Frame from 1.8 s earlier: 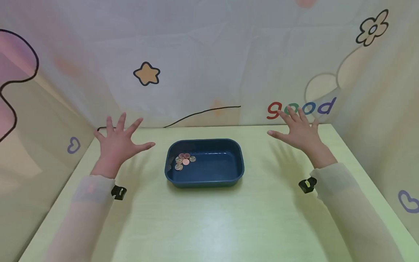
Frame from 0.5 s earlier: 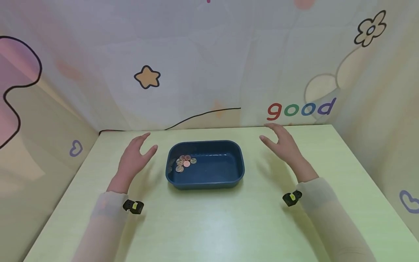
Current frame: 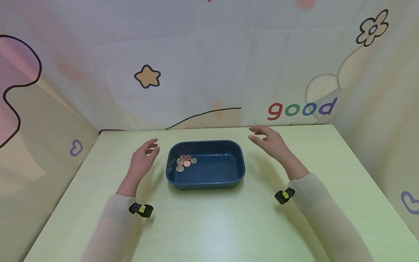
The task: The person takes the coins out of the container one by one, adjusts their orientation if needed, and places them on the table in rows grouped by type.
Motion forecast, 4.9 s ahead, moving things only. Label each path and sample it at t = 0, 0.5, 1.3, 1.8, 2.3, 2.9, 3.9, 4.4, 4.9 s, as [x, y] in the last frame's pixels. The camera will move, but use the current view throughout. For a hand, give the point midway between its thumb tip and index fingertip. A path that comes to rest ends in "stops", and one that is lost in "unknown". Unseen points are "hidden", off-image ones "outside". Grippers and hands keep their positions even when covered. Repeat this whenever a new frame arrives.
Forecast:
left hand: [163, 142] [166, 144] [170, 148] [173, 148] stops
right hand: [250, 133] [236, 132] [216, 134] [205, 139] [198, 144] [194, 149] [192, 159] [191, 161] [191, 162]

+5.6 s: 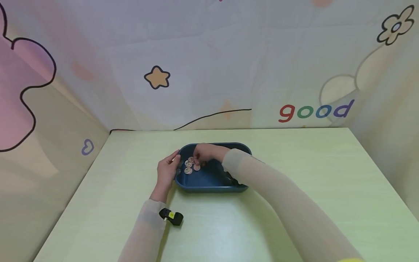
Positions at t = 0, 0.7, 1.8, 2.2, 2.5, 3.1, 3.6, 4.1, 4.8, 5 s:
copper coin: [196, 167] [196, 166] [207, 151] [220, 153] [233, 153] [244, 154] [254, 154] [258, 156] [259, 162] [258, 163]
right hand: [201, 162] [201, 161] [211, 147] [223, 149] [235, 150] [245, 151] [255, 151] [258, 154] [260, 159] [259, 160]

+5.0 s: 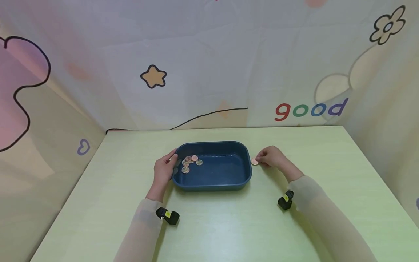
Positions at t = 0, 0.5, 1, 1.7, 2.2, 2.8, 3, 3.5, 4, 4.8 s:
right hand: [256, 159] [255, 159] [256, 159] [256, 158] [256, 155] [252, 140] [246, 139] [231, 139] [216, 144] [207, 153]

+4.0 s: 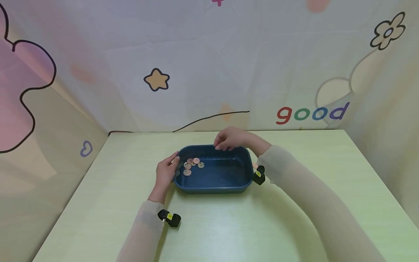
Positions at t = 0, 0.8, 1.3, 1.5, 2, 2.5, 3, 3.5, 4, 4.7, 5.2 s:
silver coin: [201, 165] [201, 165] [201, 165] [200, 167] [199, 169] [198, 169] [198, 169] [200, 161] [216, 150] [251, 155] [258, 169]
right hand: [218, 147] [208, 156] [207, 161] [205, 162] [202, 166] [202, 166] [202, 164] [205, 156] [219, 147] [252, 153] [259, 165]

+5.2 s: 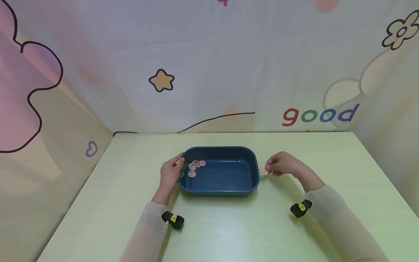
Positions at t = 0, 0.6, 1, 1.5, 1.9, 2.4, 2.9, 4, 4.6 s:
silver coin: [264, 171] [265, 180] stops
right hand: [264, 167] [265, 175] [264, 176] [264, 176] [264, 176] [264, 177] [265, 174] [260, 152] [230, 143]

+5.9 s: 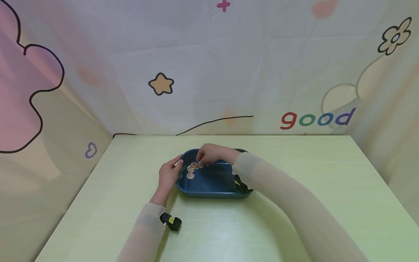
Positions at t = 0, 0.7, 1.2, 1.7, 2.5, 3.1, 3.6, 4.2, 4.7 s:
copper coin: [194, 164] [194, 164] [194, 168] [195, 171] [195, 172] [197, 168] [201, 159] [216, 158] [230, 159]
right hand: [201, 161] [199, 164] [198, 167] [200, 167] [200, 166] [201, 164] [205, 156] [220, 154] [232, 155]

